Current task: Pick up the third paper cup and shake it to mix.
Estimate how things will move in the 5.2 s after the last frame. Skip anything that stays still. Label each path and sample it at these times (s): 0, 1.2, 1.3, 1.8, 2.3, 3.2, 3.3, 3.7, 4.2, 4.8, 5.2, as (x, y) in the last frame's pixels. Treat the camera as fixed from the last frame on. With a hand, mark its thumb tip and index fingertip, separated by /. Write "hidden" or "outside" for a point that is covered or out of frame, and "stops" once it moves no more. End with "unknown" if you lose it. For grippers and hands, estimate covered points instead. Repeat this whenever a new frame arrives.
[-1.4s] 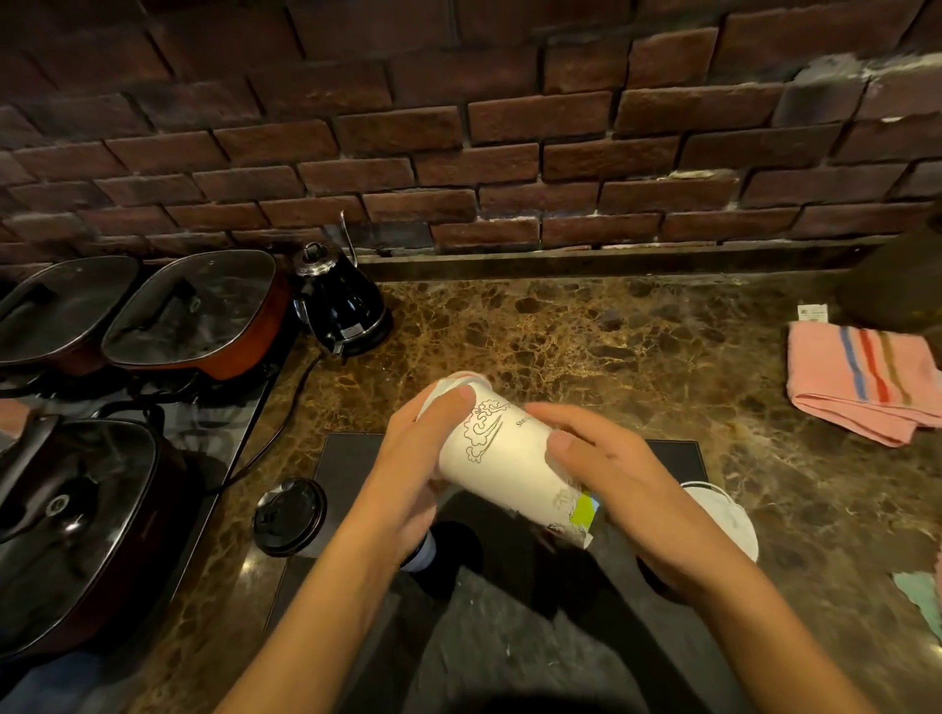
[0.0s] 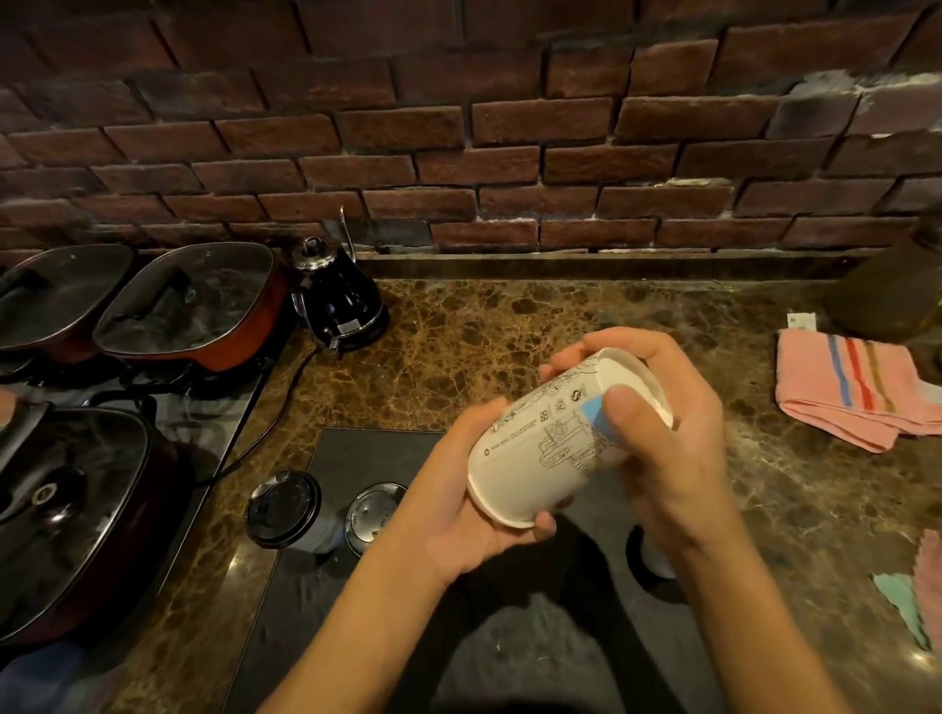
paper cup with white lid: (559, 439) (536, 451) (533, 434) (530, 448) (532, 443) (519, 473) (520, 486) (514, 536) (507, 545) stops
left hand: (524, 402)/(564, 419) (497, 406)/(551, 426) (485, 390)/(525, 402) (507, 406)/(537, 403) (504, 437)/(489, 410) (476, 462)/(502, 445) (478, 476)/(500, 460) (477, 538)/(494, 523) (475, 543)/(486, 537) (478, 552)/(488, 546) (476, 551)/(484, 543)
right hand: (596, 383)/(585, 345) (564, 395)/(536, 369) (577, 380)/(553, 358) (572, 398)/(561, 357) (618, 369)/(590, 356) (558, 456)/(553, 418) (547, 476)/(539, 438) (547, 531)/(525, 513) (540, 538)/(521, 521) stops

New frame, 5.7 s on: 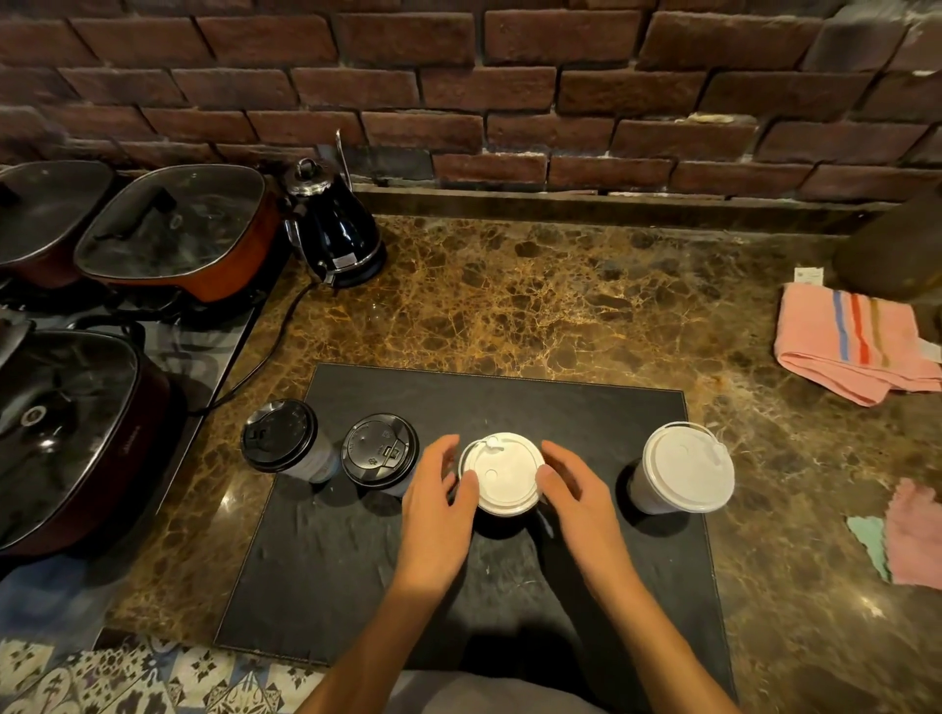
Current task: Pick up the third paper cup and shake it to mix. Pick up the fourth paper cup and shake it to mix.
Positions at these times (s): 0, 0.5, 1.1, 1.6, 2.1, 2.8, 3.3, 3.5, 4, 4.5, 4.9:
paper cup with white lid: (681, 470) (681, 470) (701, 473) (669, 439) (565, 411) (507, 394) (514, 386) (508, 393) (512, 379) (526, 395) (500, 383)
left hand: (468, 475)/(458, 436) (585, 425)/(580, 377) (735, 506)/(742, 438) (701, 434)/(687, 382) (536, 327)/(554, 328) (462, 322)/(491, 316) (456, 293)/(485, 295) (468, 309)/(500, 314) (471, 298)/(493, 312) (476, 302)/(498, 309) (477, 320)/(489, 306)
right hand: (537, 469)/(536, 442) (668, 476)/(666, 434) (663, 507)/(690, 458) (640, 489)/(668, 438) (560, 490)/(585, 357) (511, 455)/(517, 335) (532, 387)/(517, 326) (512, 456)/(507, 336) (518, 426)/(516, 325) (543, 415)/(521, 338) (510, 455)/(503, 321)

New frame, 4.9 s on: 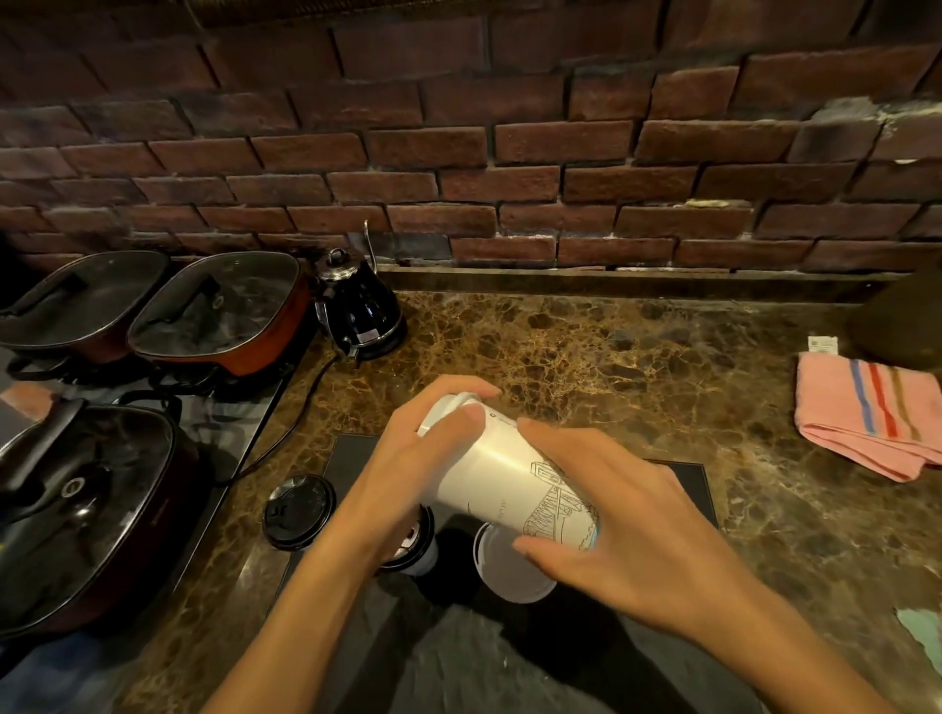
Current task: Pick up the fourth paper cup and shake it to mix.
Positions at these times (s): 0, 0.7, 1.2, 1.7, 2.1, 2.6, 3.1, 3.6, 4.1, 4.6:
paper cup with white lid: (508, 474) (513, 477) (546, 449) (535, 424) (532, 428) (520, 475) (559, 455) (548, 516) (681, 522) (649, 566)
left hand: (486, 415)/(497, 397) (481, 424)/(490, 397) (503, 398)/(554, 417) (508, 411)/(559, 412) (472, 406)/(541, 405) (468, 427)/(527, 448) (480, 441)/(511, 401) (527, 489)/(556, 468) (634, 500)/(655, 498) (613, 553)/(617, 549)
right hand: (518, 550)/(509, 418) (522, 540)/(516, 433) (562, 389)/(540, 355) (552, 329)/(526, 312) (584, 318)/(563, 312) (581, 386)/(556, 391) (668, 393)/(623, 379) (596, 511)/(596, 453) (738, 523)/(698, 500) (688, 561)/(659, 544)

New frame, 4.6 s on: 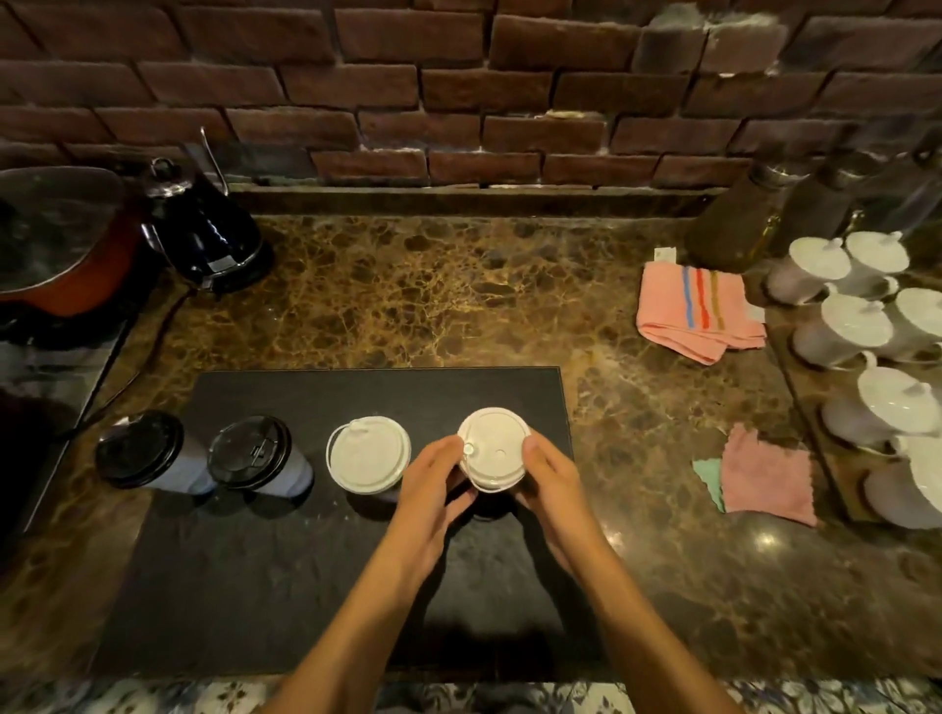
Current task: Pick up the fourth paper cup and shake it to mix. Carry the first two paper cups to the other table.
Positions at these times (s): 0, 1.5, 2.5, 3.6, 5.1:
paper cup with black lid: (153, 453) (153, 453) (153, 453) (173, 445) outside
paper cup with black lid: (261, 458) (261, 458) (261, 458) (275, 448) outside
left hand: (461, 445)/(468, 442) (444, 502)/(452, 499) (100, 479)/(43, 442) (204, 474)/(162, 431) outside
right hand: (523, 442)/(502, 432) (539, 457)/(543, 423) (155, 485)/(252, 413) (234, 488)/(288, 439) outside

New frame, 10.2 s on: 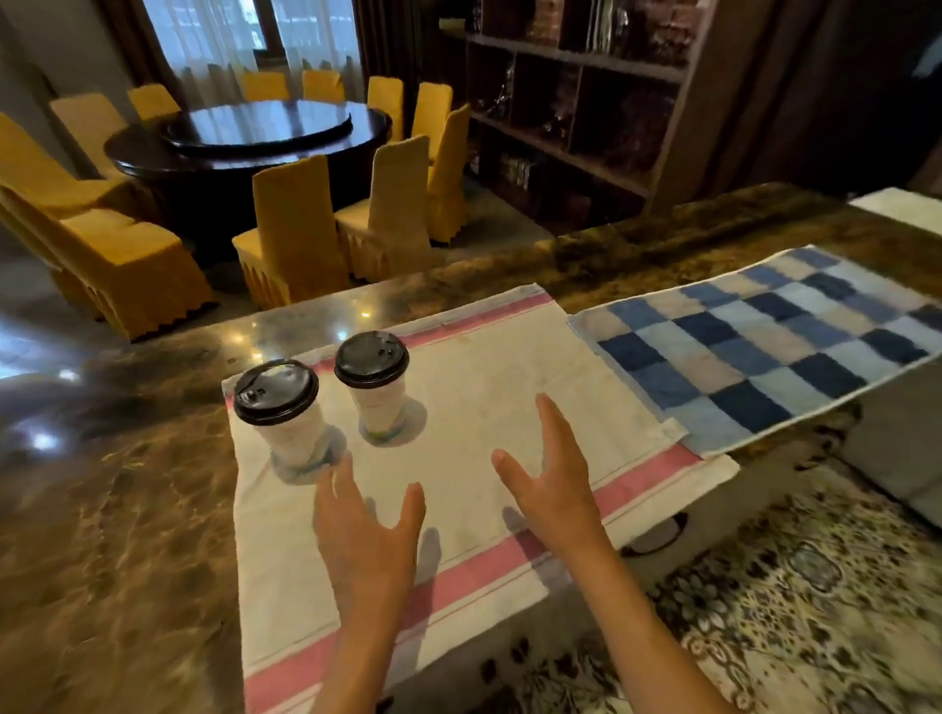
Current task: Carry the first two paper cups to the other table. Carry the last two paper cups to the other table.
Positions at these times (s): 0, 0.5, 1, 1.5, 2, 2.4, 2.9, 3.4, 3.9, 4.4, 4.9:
left hand: (413, 480)/(342, 449) outside unknown
right hand: (493, 446)/(539, 389) outside unknown

